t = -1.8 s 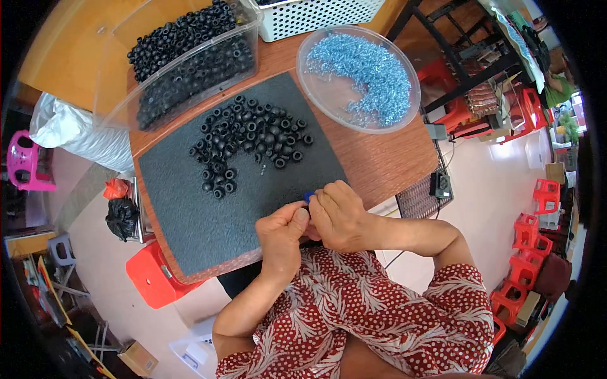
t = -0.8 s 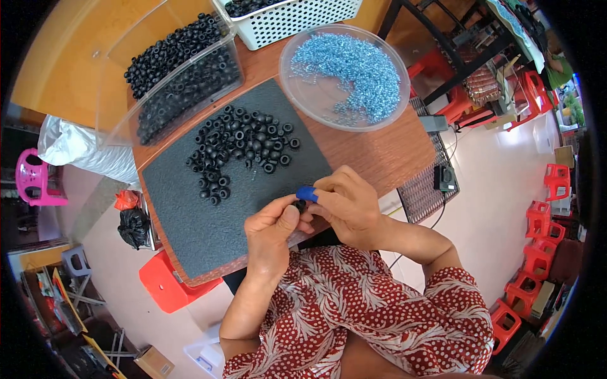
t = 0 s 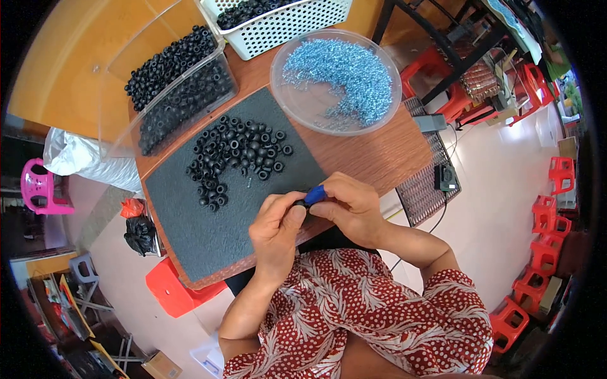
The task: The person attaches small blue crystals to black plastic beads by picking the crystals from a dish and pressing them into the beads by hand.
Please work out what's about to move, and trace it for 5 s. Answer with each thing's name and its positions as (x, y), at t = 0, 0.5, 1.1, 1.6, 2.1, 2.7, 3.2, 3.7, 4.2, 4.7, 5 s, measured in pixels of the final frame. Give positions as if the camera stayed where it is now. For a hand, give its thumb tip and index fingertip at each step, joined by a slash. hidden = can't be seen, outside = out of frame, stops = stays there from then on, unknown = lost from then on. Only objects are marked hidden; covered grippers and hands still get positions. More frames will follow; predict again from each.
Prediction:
black plastic bead: (301, 205) hidden hidden hidden (324, 186) hidden hidden hidden hidden hidden hidden
black plastic bead: (222, 200) (222, 200) (222, 200) (222, 200) (222, 200) (222, 200) hidden hidden hidden (237, 224) (244, 220)
left hand: (304, 209)/(302, 195) (350, 182)/(346, 178) (353, 188)/(346, 184) (349, 189)/(345, 182) (318, 188)/(313, 160) (232, 220)/(227, 205) (225, 218)/(218, 204) (247, 210)/(240, 198) (245, 211)/(240, 201) (237, 225)/(236, 211) (247, 222)/(245, 205)
right hand: (317, 208)/(316, 198) (372, 166)/(373, 163) (358, 156)/(363, 158) (358, 157)/(361, 158) (334, 193)/(339, 177) outside (265, 171)/(260, 167) (265, 189)/(263, 184) (265, 193)/(266, 187) (257, 206)/(254, 200) (256, 221)/(258, 212)

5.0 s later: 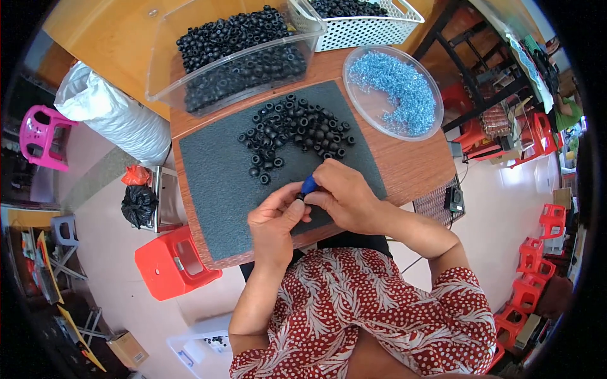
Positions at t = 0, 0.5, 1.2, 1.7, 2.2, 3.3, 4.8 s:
black plastic bead: (299, 197) (305, 200) (314, 206) (315, 204) (302, 202) (300, 201) (320, 205)
left hand: (300, 200)/(299, 183) (303, 199)/(307, 189) (317, 210)/(313, 197) (317, 208)/(315, 196) (302, 204)/(302, 194) (300, 204)/(300, 192) (322, 209)/(316, 194)
right hand: (311, 199)/(320, 190) (325, 200)/(330, 193) (323, 202)/(330, 198) (322, 201)/(329, 200) (316, 161)/(316, 154) (311, 172)/(308, 165) (333, 202)/(332, 196)

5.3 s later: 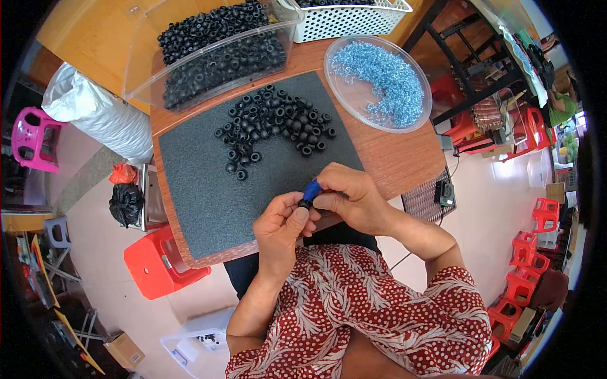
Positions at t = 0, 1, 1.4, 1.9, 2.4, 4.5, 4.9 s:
black plastic bead: (304, 205) (313, 202) (318, 201) (319, 197) (321, 193) hidden hidden
left hand: (305, 207)/(304, 196) (309, 203)/(312, 195) (310, 201)/(315, 199) (309, 194)/(313, 191) (310, 191)/(319, 188) (250, 169)/(240, 157) (288, 177)/(289, 166)
right hand: (318, 201)/(317, 194) (323, 199)/(325, 189) (326, 206)/(330, 192) (319, 207)/(325, 188) (326, 203)/(328, 179) (350, 30)/(354, 24) (309, 178)/(305, 162)

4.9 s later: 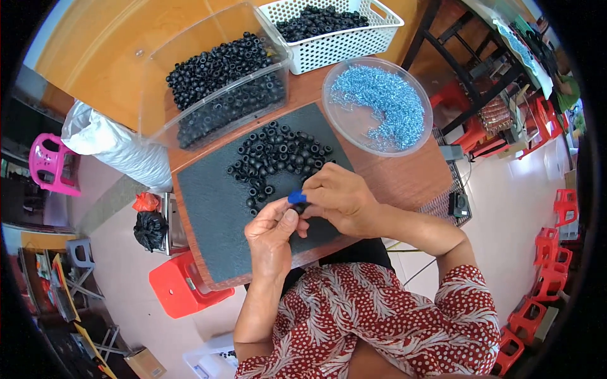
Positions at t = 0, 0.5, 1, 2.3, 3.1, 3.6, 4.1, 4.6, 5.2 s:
black plastic bead: (298, 208) (317, 215) (324, 220) (316, 217) (316, 223) (304, 232) (298, 234) (294, 231) (291, 230)
left hand: (293, 209)/(294, 198) (317, 220)/(305, 204) (329, 222)/(322, 212) (320, 220)/(317, 209) (319, 227)/(317, 213) (306, 236)/(308, 223) (298, 237)/(300, 226) (295, 234)/(296, 222) (293, 233)/(294, 221)
right hand: (311, 209)/(305, 195) (328, 222)/(329, 208) (333, 222)/(332, 212) (354, 125)/(359, 120) (327, 226)/(344, 221) (310, 228)/(335, 226) (311, 210)/(327, 203) (306, 191)/(304, 183) (303, 187)/(291, 178)

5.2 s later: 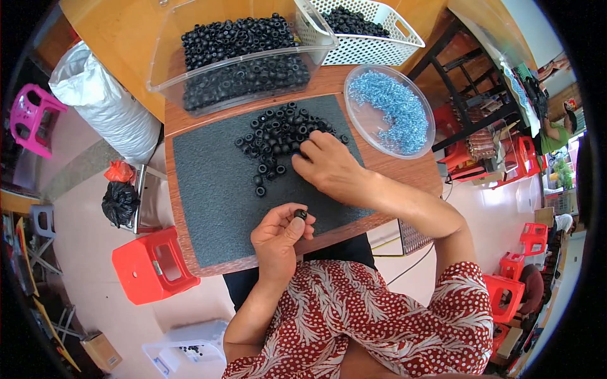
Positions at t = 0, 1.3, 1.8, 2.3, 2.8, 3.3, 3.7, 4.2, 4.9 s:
black plastic bead: (300, 215) (312, 210) (323, 209) (331, 208) (322, 206) (324, 209) (321, 207) (322, 208) (333, 212)
left hand: (302, 218)/(303, 207) (309, 213)/(312, 200) (322, 213)/(325, 201) (332, 212)/(332, 200) (325, 210)/(323, 199) (324, 212)/(324, 200) (320, 212)/(321, 201) (323, 212)/(323, 200) (329, 215)/(331, 204)
right hand: (313, 173)/(304, 162) (328, 210)/(328, 201) (341, 212)/(339, 204) (350, 207)/(350, 197) (346, 214)/(346, 207) (343, 216)/(348, 207) (339, 216)/(344, 204) (342, 209)/(345, 201) (348, 198)/(345, 195)

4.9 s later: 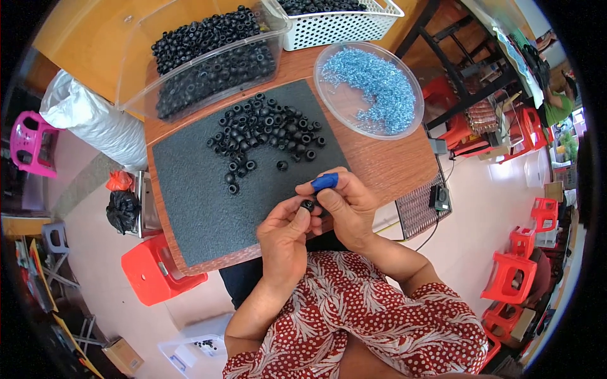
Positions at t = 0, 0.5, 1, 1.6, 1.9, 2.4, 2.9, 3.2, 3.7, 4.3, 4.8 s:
black plastic bead: (307, 206) (308, 209) (312, 211) (313, 213) (313, 212) (315, 212) (320, 214) (320, 215) (321, 216) hidden hidden
left hand: (302, 209)/(306, 196) (305, 212)/(308, 201) (310, 215)/(314, 203) (311, 214)/(314, 205) (314, 216)/(315, 205) (311, 215)/(317, 204) (314, 215)/(320, 205) (318, 216)/(323, 207) (320, 217)/(324, 207) (320, 219)/(325, 215) (318, 212)/(324, 209)
right hand: (321, 190)/(317, 186) (318, 202)/(309, 192) (321, 209)/(322, 199) (325, 213)/(327, 204) (324, 212)/(328, 201) (328, 212)/(330, 204) (332, 211)/(331, 201) (330, 211)/(332, 203) (329, 214)/(331, 205) (330, 223)/(334, 213) (322, 226)/(326, 199)

